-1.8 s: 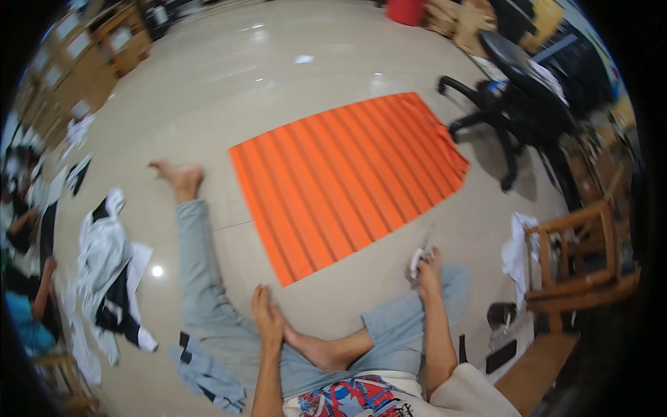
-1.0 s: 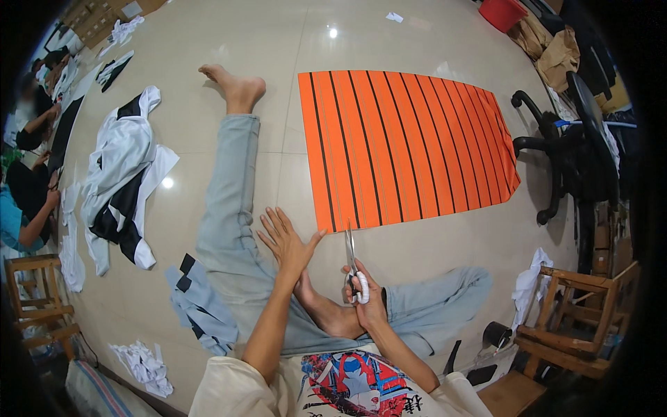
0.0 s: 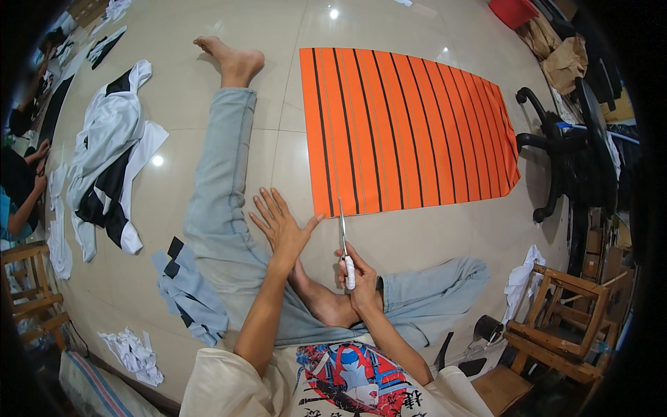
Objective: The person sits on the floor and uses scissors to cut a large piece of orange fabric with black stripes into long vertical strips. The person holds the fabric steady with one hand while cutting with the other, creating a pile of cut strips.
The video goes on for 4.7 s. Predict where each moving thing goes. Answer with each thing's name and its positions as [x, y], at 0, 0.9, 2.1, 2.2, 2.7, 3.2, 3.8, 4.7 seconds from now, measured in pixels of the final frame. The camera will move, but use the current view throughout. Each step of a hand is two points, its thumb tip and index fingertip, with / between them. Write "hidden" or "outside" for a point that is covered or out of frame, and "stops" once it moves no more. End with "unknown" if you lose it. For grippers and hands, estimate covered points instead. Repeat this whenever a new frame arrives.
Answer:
white-handled scissors: [346, 252] [345, 233] [344, 217] [344, 216] [345, 197] [344, 193] [340, 181] [338, 170]
right hand: [340, 265]/[347, 243] [340, 245]/[345, 226] [339, 227]/[344, 209] [339, 226]/[344, 208] [342, 207]/[343, 192] [342, 201]/[343, 187] [336, 188]/[340, 175] [334, 175]/[337, 165]

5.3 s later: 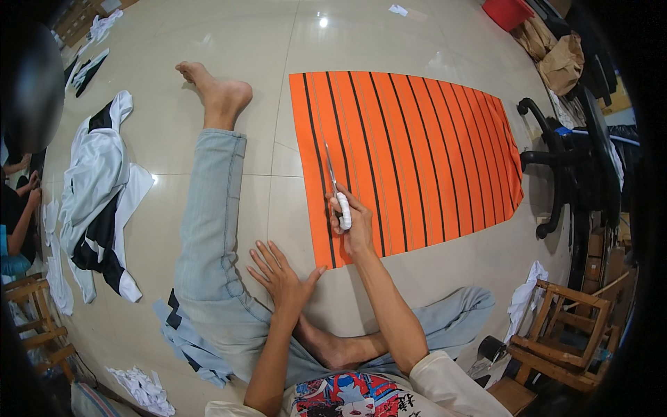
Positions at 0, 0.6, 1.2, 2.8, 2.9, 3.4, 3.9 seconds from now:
white-handled scissors: [337, 191] [336, 191] [335, 175] [330, 150] [331, 146] [327, 134] [326, 121]
right hand: [332, 199]/[335, 186] [331, 199]/[334, 184] [330, 184]/[333, 169] [326, 154]/[329, 145] [327, 151]/[330, 142] [323, 140]/[325, 131] [322, 127]/[325, 119]

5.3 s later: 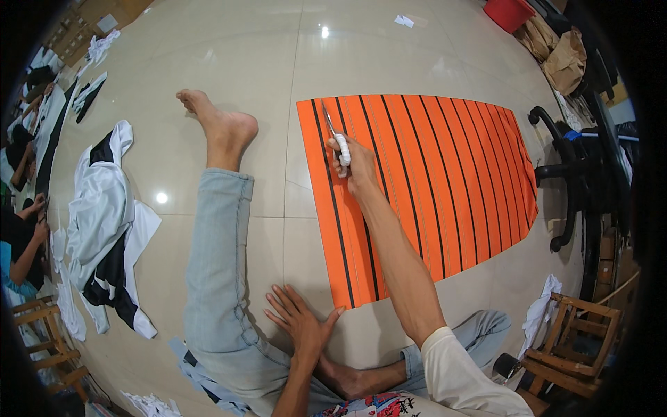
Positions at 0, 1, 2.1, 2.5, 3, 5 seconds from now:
white-handled scissors: [336, 134] [336, 125] [392, 332] [392, 330] [390, 331] [387, 305]
large orange striped fabric: hidden [425, 184] [439, 201] [434, 199] [433, 200] hidden
orange fabric strip: hidden [332, 198] [329, 212] [331, 209] [334, 208] hidden
right hand: [332, 142]/[335, 133] [334, 134]/[335, 124] [391, 345]/[391, 323] [389, 341]/[391, 319] [388, 342]/[390, 319] [384, 317]/[386, 295]

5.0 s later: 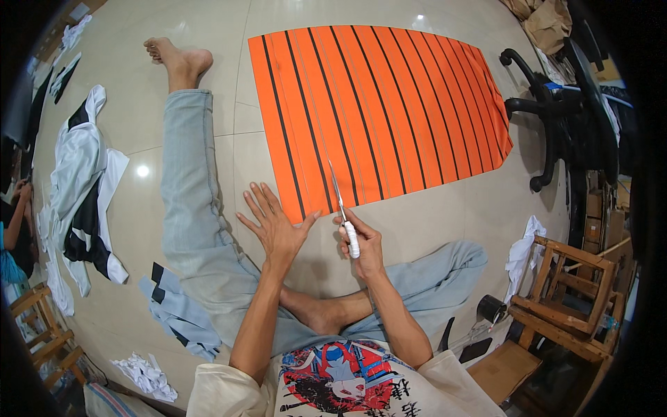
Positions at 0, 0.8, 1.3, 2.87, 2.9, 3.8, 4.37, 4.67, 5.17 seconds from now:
white-handled scissors: [344, 218] [341, 197] [337, 180] [330, 152] [330, 152] [326, 124] [324, 115] [321, 103] [319, 93]
right hand: [342, 230]/[344, 208] [338, 207]/[339, 188] [334, 189]/[336, 172] [328, 158]/[328, 146] [328, 157]/[329, 145] [323, 131]/[324, 123] [319, 119]/[322, 111] [317, 108]/[321, 100] [315, 99]/[318, 92]

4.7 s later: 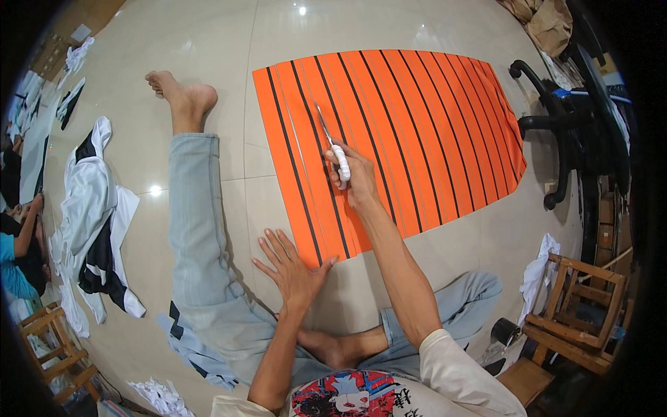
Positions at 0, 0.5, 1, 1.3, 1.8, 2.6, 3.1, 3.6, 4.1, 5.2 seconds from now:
white-handled scissors: [332, 146] [329, 135] [327, 129] [323, 117] [322, 111] [316, 96] [313, 89] [310, 83] [310, 84] [421, 275]
large orange striped fabric: [393, 139] [391, 138] [389, 138] [390, 137] [390, 136] [389, 135] [388, 134] [387, 132] hidden [414, 140]
right hand: [328, 153]/[332, 140] [326, 143]/[328, 132] [322, 134]/[324, 126] [319, 125]/[322, 116] [317, 118]/[321, 108] [311, 100]/[314, 96] [308, 93]/[311, 88] [306, 91]/[311, 82] [305, 91]/[310, 83] [407, 293]/[423, 265]

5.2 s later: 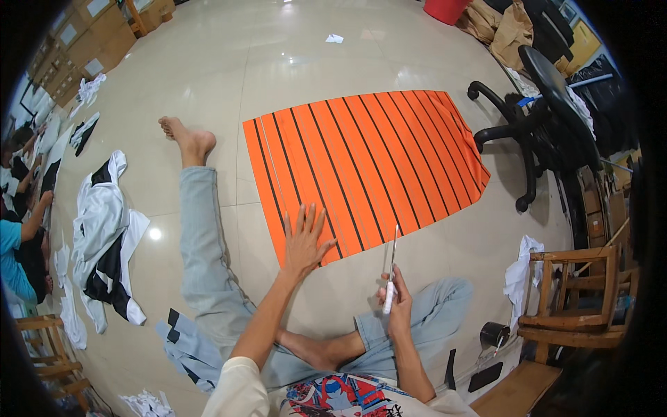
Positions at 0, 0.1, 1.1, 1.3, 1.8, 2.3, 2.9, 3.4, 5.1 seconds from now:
white-handled scissors: [392, 276] [392, 272] [388, 224] [375, 231] [355, 290] [344, 297] [341, 294] [340, 294] [332, 261]
large orange striped fabric: [381, 165] [381, 165] [381, 165] [381, 165] [381, 165] [381, 165] [373, 168] [366, 171] hidden
orange fabric strip: [271, 188] [271, 187] [274, 199] [264, 201] [257, 193] stops
orange fabric strip: [295, 181] [295, 180] [298, 192] [289, 193] [282, 189] stops
left hand: [336, 242]/[322, 211] [336, 239]/[322, 207] [309, 163]/[295, 135] [299, 163]/[287, 136] [328, 265]/[320, 228] [325, 281]/[311, 247] unknown
right hand: [379, 292]/[394, 269] [379, 287]/[396, 264] [384, 243]/[394, 217] [372, 251]/[380, 224] [349, 303]/[359, 280] [342, 306]/[345, 286] [339, 304]/[342, 283] [336, 306]/[341, 284] [327, 268]/[332, 253]

